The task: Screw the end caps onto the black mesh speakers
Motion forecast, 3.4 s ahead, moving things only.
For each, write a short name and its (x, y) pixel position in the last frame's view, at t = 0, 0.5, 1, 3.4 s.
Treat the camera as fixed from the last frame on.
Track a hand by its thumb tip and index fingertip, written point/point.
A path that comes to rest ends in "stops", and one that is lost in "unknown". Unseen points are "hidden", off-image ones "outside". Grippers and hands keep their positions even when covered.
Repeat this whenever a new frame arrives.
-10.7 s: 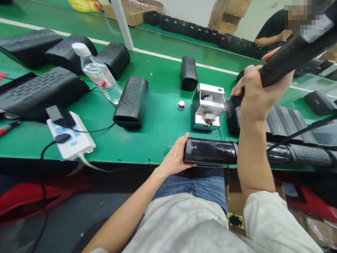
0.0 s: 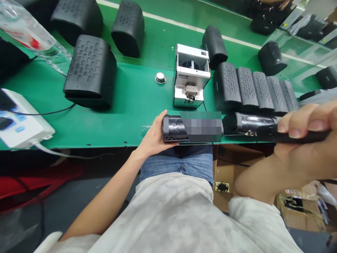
black electric screwdriver: hidden (311, 7) outside (307, 108)

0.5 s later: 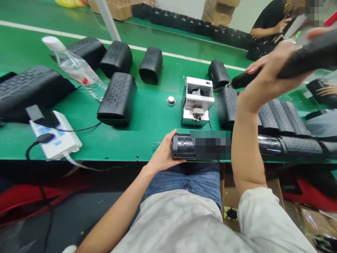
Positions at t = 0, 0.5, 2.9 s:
black electric screwdriver: (290, 65) (253, 58) (304, 136)
right hand: (284, 33)/(261, 46) (226, 62)/(239, 53) (280, 136)/(280, 126)

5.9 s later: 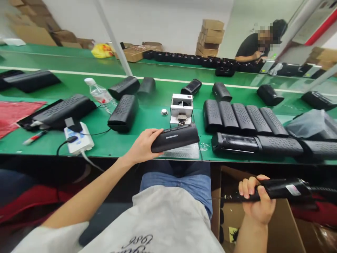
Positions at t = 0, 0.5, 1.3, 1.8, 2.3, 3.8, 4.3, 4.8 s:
black mesh speaker: (175, 138) (181, 147) stops
black electric screwdriver: (274, 190) (240, 147) (188, 80) (186, 91) (156, 97) (182, 80) (188, 86) (174, 94)
left hand: (160, 151)/(162, 131) (172, 160)/(174, 140) (171, 161)/(165, 135) stops

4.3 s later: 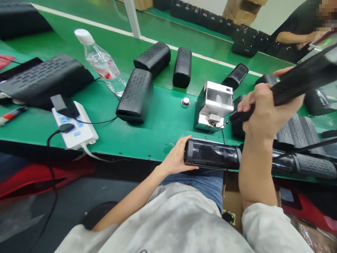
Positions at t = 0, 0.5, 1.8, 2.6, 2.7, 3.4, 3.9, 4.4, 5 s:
black electric screwdriver: (289, 87) (273, 103) hidden (308, 116) (310, 118) (276, 127) (290, 119) (303, 71) outside
right hand: (256, 84)/(276, 77) (251, 96)/(275, 77) unknown

